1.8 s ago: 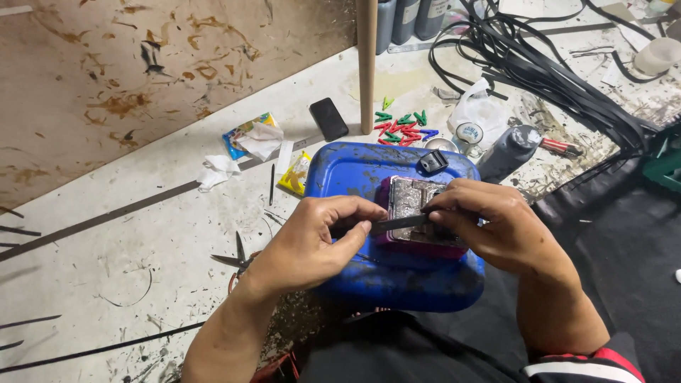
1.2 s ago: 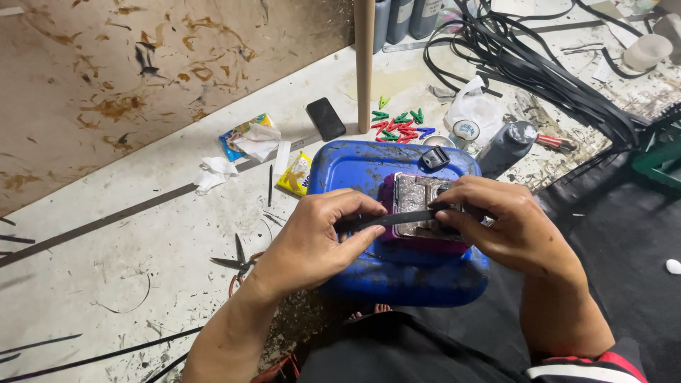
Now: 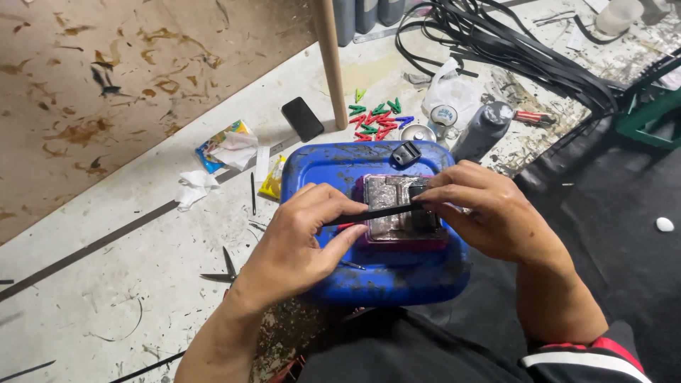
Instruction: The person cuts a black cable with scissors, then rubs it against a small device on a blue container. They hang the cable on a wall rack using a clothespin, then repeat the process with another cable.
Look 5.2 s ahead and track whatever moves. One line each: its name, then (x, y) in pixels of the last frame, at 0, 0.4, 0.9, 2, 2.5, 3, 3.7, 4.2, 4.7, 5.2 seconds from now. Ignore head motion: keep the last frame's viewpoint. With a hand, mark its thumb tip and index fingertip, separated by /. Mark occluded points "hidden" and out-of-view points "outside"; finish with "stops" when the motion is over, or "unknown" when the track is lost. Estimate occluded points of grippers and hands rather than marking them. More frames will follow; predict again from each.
flat black cable strip: (385, 212) (382, 218) (327, 226) (360, 213) (382, 203) (384, 197) (389, 200) (421, 201) (416, 201) (382, 198)
thin black stick: (351, 265) (351, 265) hidden (373, 157) stops
left hand: (363, 230)/(367, 213) (349, 232)/(354, 217) (300, 245)/(304, 233) (328, 223)/(335, 213) (347, 207)/(352, 199) (352, 201)/(357, 190) (358, 204)/(363, 206) (390, 204)/(388, 212) (380, 207)/(381, 214) (347, 203)/(349, 210)
right hand: (429, 204)/(420, 202) (428, 209)/(418, 202) (347, 255)/(348, 256) (414, 152)/(422, 150) (421, 203)/(417, 193) (420, 202)/(417, 196) (428, 200)/(425, 206) (457, 200)/(456, 208) (450, 201)/(444, 201) (416, 195)/(412, 199)

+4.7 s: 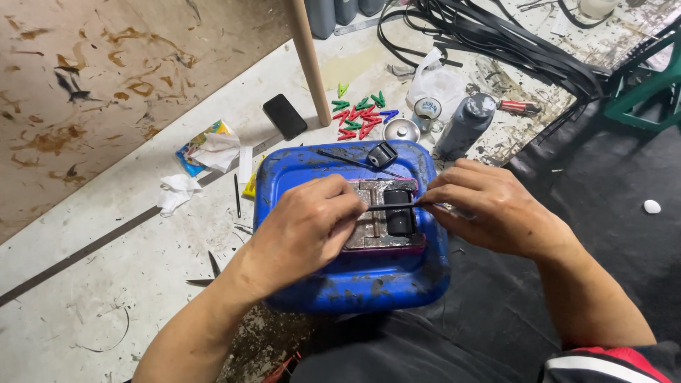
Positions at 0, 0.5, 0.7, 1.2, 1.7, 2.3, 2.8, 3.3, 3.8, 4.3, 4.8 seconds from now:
flat black cable strip: (392, 206) (357, 205) (369, 206) (405, 204) (406, 204) (410, 207) stops
left hand: (355, 214)/(356, 221) (321, 211)/(323, 219) (333, 210)/(336, 218) (372, 212)/(370, 214) (377, 214)/(377, 216) (382, 215)/(379, 216) stops
right hand: (428, 205)/(421, 206) (391, 201)/(388, 204) (406, 200)/(402, 204) (434, 205)/(435, 205) (442, 199)/(430, 203) (445, 207)/(436, 208) (443, 209)/(438, 209) (442, 213)/(437, 210) stops

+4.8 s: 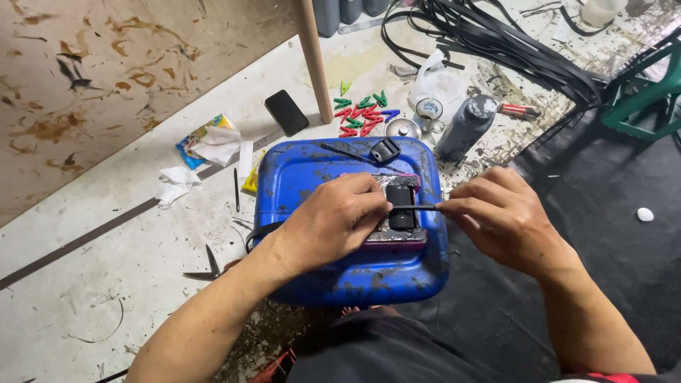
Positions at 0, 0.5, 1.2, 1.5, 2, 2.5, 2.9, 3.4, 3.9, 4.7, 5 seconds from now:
flat black cable strip: (414, 207) (415, 207) (400, 208) (415, 209) (414, 210) (416, 208) (409, 210) (409, 211) (409, 211) (396, 212) (412, 212)
left hand: (386, 213)/(383, 214) (387, 213)/(382, 216) (390, 211)/(383, 216) (388, 213)/(381, 218) (388, 214)/(382, 220) (386, 215)/(384, 216) (389, 212)/(379, 217) (387, 215)/(380, 218) (384, 217)/(386, 218) (388, 217)/(379, 223) (386, 218)/(373, 224)
right hand: (446, 212)/(439, 209) (445, 210)/(439, 208) (420, 207)/(407, 209) (450, 209)/(440, 207) (444, 215)/(438, 210) (451, 210)/(441, 210) (441, 210)/(429, 210) (442, 211)/(430, 209) (442, 211)/(431, 211) (419, 212)/(402, 210) (448, 215)/(440, 211)

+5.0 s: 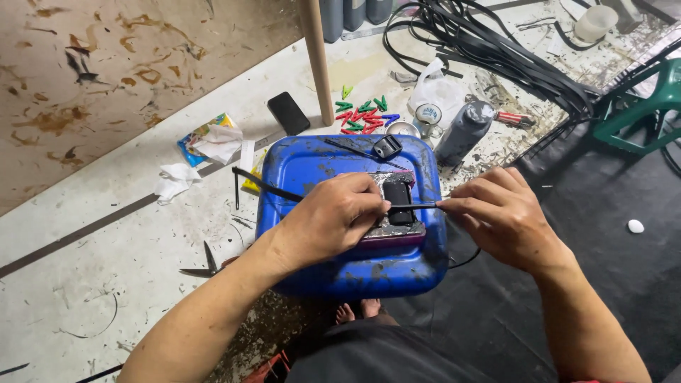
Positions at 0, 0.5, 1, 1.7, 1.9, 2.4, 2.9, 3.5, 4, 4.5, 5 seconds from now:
flat black cable strip: (413, 206) (410, 207) (407, 206) (395, 207) (408, 208) (409, 208) (406, 206) (395, 205) (395, 205) (398, 207) (415, 205)
left hand: (387, 210)/(375, 217) (384, 212)/(383, 214) (382, 214)/(386, 213) (382, 213)/(383, 215) (383, 214)/(380, 216) (381, 214)/(383, 214) (379, 214)/(382, 215) (381, 212)/(385, 210) (382, 212)/(386, 210) (377, 215)/(380, 215) (391, 211)/(393, 215)
right hand: (447, 210)/(439, 207) (441, 209)/(434, 207) (440, 204)/(426, 206) (423, 203)/(401, 206) (443, 206)/(430, 205) (442, 209)/(429, 206) (435, 206)/(426, 202) (421, 203)/(403, 202) (417, 205)/(402, 204) (427, 204)/(412, 202) (444, 205)/(432, 202)

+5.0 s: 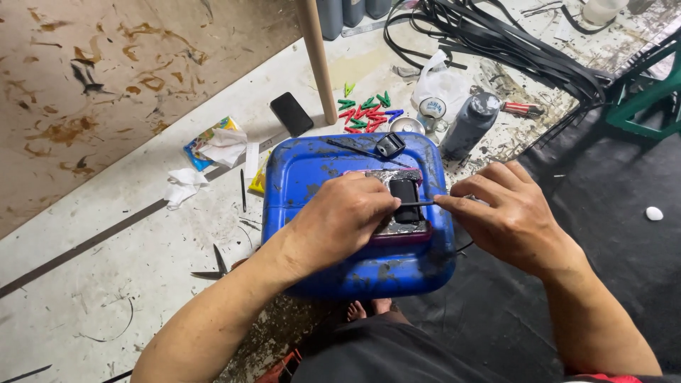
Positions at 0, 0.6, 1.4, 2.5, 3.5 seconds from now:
flat black cable strip: (417, 203) (430, 201) (476, 204) (379, 337) outside
left hand: (393, 211)/(395, 214) (397, 204)/(405, 207) (431, 204)/(429, 209) (346, 338)/(326, 345) outside
right hand: (447, 202)/(435, 199) (459, 201)/(448, 198) (512, 204)/(503, 207) (417, 354)/(415, 351) outside

